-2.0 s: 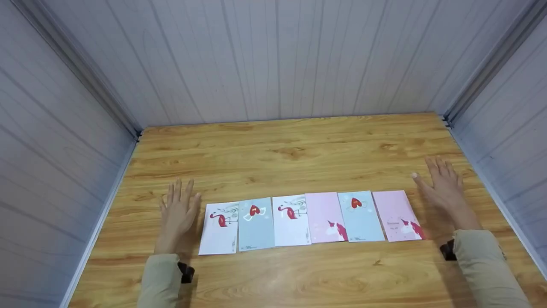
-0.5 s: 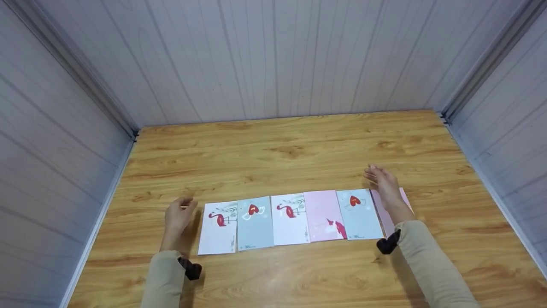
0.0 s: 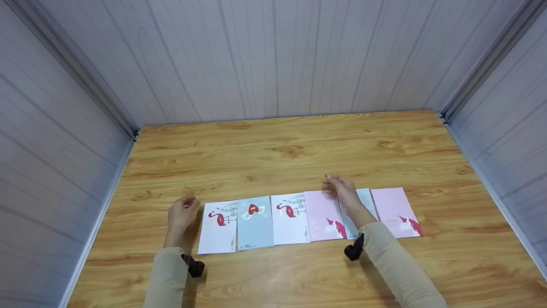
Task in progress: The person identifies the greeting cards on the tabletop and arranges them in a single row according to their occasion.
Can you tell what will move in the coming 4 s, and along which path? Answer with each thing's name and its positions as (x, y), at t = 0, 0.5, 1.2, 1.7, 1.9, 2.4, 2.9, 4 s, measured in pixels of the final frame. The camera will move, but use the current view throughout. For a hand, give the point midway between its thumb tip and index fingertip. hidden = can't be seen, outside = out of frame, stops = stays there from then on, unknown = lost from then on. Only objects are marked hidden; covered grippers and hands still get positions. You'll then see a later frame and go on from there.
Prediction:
left hand: (193, 198) (199, 200) (203, 201) stops
right hand: (325, 175) (283, 186) (245, 201) (239, 203) (238, 203) (237, 203) (235, 204) (233, 209)

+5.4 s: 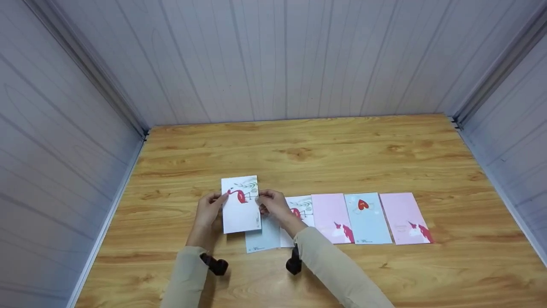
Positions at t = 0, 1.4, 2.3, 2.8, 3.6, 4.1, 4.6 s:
white flamingo greeting card: (241, 204) (242, 176) (240, 165) (237, 166) (234, 174) stops
right hand: (254, 195) (257, 187) (256, 178) (252, 178) (248, 186) stops

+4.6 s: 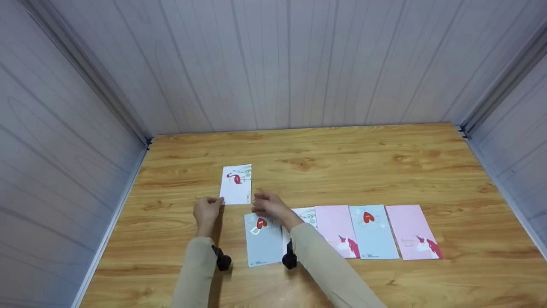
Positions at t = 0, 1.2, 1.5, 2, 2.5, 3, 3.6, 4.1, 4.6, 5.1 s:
white flamingo greeting card: (305, 218) (305, 218) (305, 218) (305, 218) (305, 218) (301, 250) (302, 251) (300, 250) (299, 249) (300, 246)
left hand: (219, 198) (250, 202) (258, 205) (272, 209) (279, 211) (282, 212) (282, 212) (279, 209) stops
right hand: (252, 197) (282, 190) (290, 193) (304, 199) (312, 203) (314, 206) (311, 206) (311, 205) (312, 202) (314, 196)

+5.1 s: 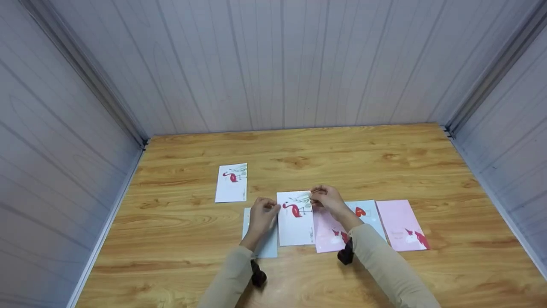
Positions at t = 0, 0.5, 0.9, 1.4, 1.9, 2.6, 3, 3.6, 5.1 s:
white flamingo greeting card: (296, 218) (296, 206) (297, 201) (291, 195) (286, 190) (274, 182) (267, 180) (263, 180) (262, 180)
left hand: (276, 203) (277, 211) (278, 212) (274, 206) (268, 202) (256, 194) (249, 192) (246, 191) (243, 193)
right hand: (308, 192) (312, 182) (313, 179) (307, 194) (299, 198) (288, 191) (281, 190) (276, 190) (285, 188)

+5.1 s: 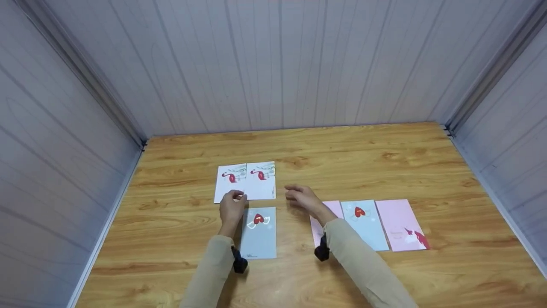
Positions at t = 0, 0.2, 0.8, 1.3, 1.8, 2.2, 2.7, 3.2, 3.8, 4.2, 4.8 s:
left hand: (242, 193) (242, 197) (244, 209) (241, 210) (245, 211) (245, 212) (245, 212) (246, 211) (245, 210) (242, 213) (248, 215)
right hand: (284, 189) (288, 188) (295, 197) (289, 206) (287, 207) (281, 209) (273, 208) (272, 208) (274, 207) (274, 206) (278, 203)

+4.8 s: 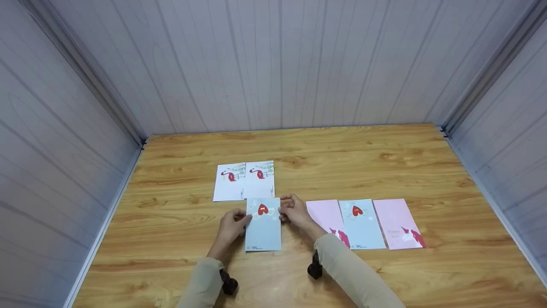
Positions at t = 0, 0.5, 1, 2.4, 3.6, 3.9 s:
light blue greeting card with winged heart: (263, 224) (269, 217) (270, 212) (288, 187) (291, 177) (290, 178)
left hand: (247, 214) (251, 220) (253, 217) (268, 198) (274, 189) (274, 190)
right hand: (277, 202) (283, 196) (286, 194) (302, 193) (304, 184) (303, 185)

